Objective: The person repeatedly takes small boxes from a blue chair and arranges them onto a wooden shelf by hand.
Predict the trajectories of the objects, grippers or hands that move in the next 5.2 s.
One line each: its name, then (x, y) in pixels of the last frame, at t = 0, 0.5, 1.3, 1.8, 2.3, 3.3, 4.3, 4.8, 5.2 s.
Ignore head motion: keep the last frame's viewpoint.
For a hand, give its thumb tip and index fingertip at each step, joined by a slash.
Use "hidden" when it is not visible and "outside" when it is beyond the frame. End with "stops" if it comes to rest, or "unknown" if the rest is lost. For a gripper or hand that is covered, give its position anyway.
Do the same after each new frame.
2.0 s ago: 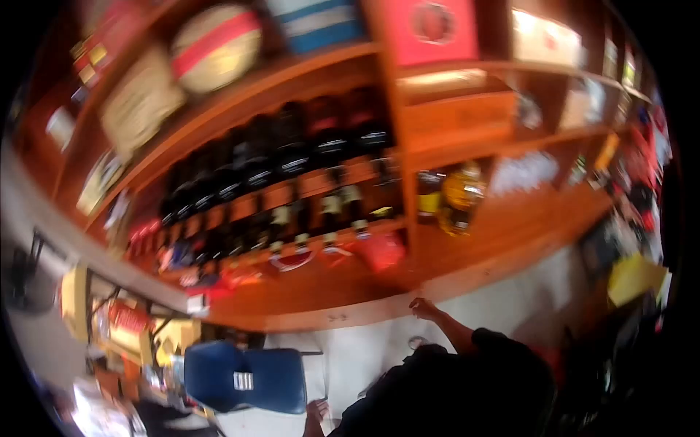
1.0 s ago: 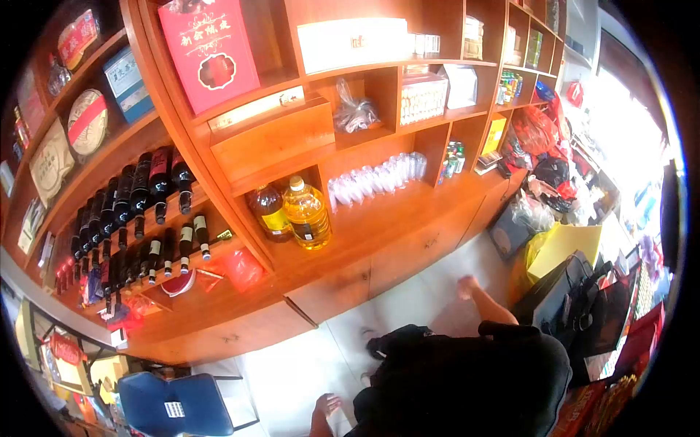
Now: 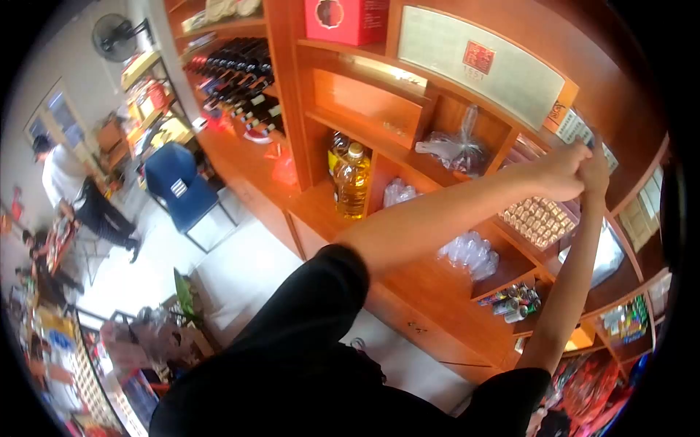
small white and blue soap box: (585, 142) (587, 139) (306, 166) (112, 254) (141, 268) (160, 201) (175, 201) (173, 184) (175, 183)
left hand: (578, 183)/(584, 160) (590, 160)/(584, 134) (288, 184)/(280, 157) (110, 270)/(101, 261) (127, 272)/(123, 267) (156, 203)/(151, 202) (166, 202)/(166, 203) (170, 188)/(169, 189) (171, 203)/(172, 205)
right hand: (581, 140)/(594, 128) (581, 145)/(595, 132) (324, 172)/(340, 128) (120, 250)/(114, 232) (147, 255)/(151, 264) (165, 192)/(166, 202) (180, 202)/(185, 202) (174, 184)/(176, 180) (169, 183)/(170, 182)

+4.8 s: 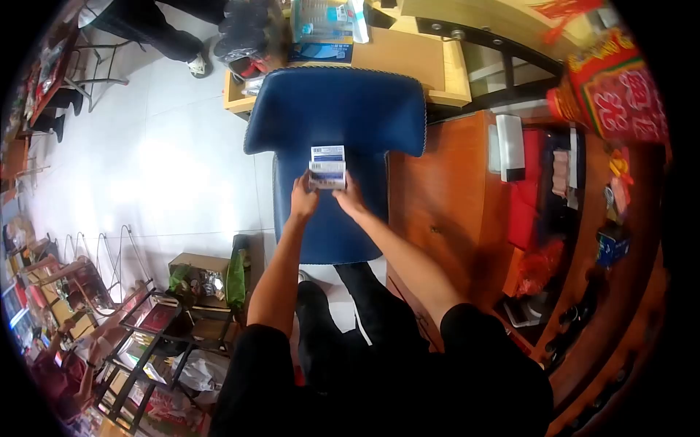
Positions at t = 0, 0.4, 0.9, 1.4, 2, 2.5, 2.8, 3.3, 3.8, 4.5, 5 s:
small white and blue soap box: (327, 175) (327, 154) stops
left hand: (315, 189)/(308, 172) (294, 208)/(293, 197) (269, 336)/(274, 333) (255, 357)/(260, 352) (376, 400)/(374, 395) (393, 420)/(391, 417) (402, 430)/(400, 428) outside outside outside outside
right hand: (332, 192)/(341, 170) (326, 213)/(326, 194) unknown

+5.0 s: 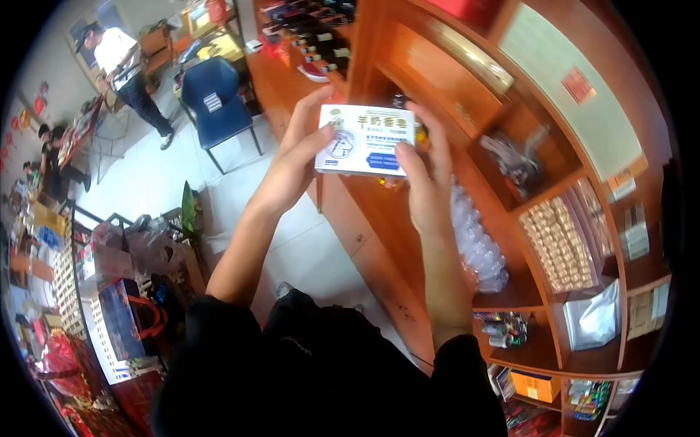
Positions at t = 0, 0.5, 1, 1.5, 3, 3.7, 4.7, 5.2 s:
small white and blue soap box: (365, 140) (184, 184) (184, 193) (228, 127) (207, 119) (207, 105) (210, 96) (210, 96)
left hand: (339, 131)/(332, 92) (167, 204)/(158, 188) (175, 202)/(178, 198) (218, 131)/(214, 130) (196, 123)/(197, 118) (201, 110)/(201, 110) (187, 151)/(188, 152) (188, 176)/(190, 179)
right hand: (401, 149)/(415, 111) (182, 182)/(189, 158) (192, 186)/(184, 174) (236, 122)/(237, 105) (206, 112)/(210, 110) (205, 99)/(206, 97) (222, 107)/(223, 107) (202, 116)/(204, 117)

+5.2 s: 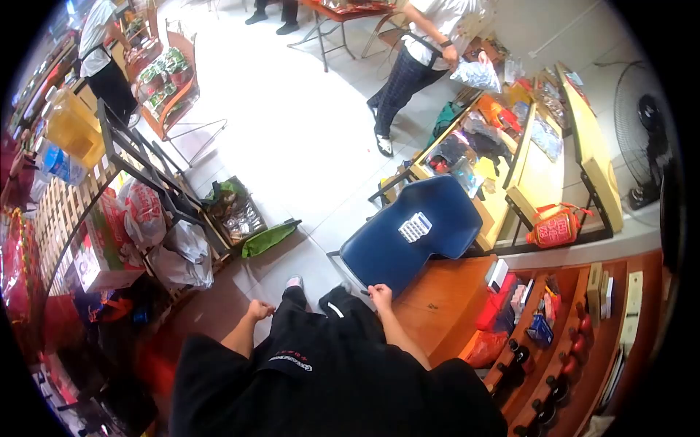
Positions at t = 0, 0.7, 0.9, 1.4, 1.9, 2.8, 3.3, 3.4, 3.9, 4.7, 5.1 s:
left hand: (274, 308)/(273, 311) (265, 334)/(261, 334) (264, 339)/(261, 338) (233, 366)/(230, 364) (214, 368)/(213, 366) unknown
right hand: (372, 285)/(371, 290) (355, 368)/(350, 369) (345, 402)/(339, 400) outside outside unknown

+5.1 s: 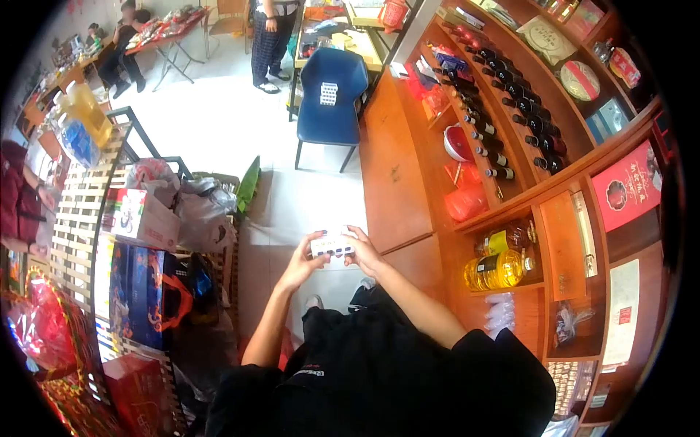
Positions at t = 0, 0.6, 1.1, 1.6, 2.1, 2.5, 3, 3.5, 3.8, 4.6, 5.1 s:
small white and blue soap box: (332, 247) (376, 205) (316, 111) (297, 88) (307, 85) (323, 89) (329, 85) stops
left hand: (329, 257)/(323, 234) (369, 213)/(371, 197) (310, 117)/(304, 113) (296, 92)/(292, 95) (302, 82)/(303, 86) (319, 90)/(312, 90) (325, 88)/(319, 85) (284, 143)/(282, 143) (253, 172)/(250, 176) (309, 123)/(309, 127) (434, 262)/(432, 264)
right hand: (345, 235)/(345, 228) (382, 203)/(377, 203) (322, 115)/(325, 113) (296, 95)/(303, 89) (313, 90)/(316, 93) (330, 90)/(334, 91) (335, 89)/(338, 84) (363, 134)/(367, 135) (371, 160)/(371, 167) (373, 226)/(373, 227) (370, 332)/(377, 333)

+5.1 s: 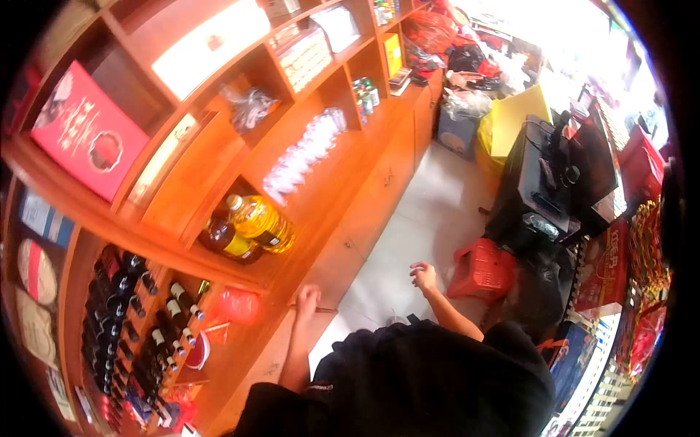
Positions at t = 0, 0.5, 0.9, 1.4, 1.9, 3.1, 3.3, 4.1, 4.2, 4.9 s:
small white and blue soap box: hidden (278, 5) (278, 5) (288, 2) (283, 8) (394, 379) (362, 398) outside outside outside
left hand: (316, 291)/(319, 291) (300, 103)/(294, 85) (295, 24)/(282, 9) outside outside (392, 389)/(397, 386) (363, 405)/(370, 409) outside outside outside
right hand: (418, 274)/(412, 269) (365, 141)/(361, 140) (305, 14)/(302, 4) (293, 5)/outside (301, 2)/outside (388, 378)/(382, 382) (354, 399)/(349, 400) (320, 435)/(309, 436) outside outside

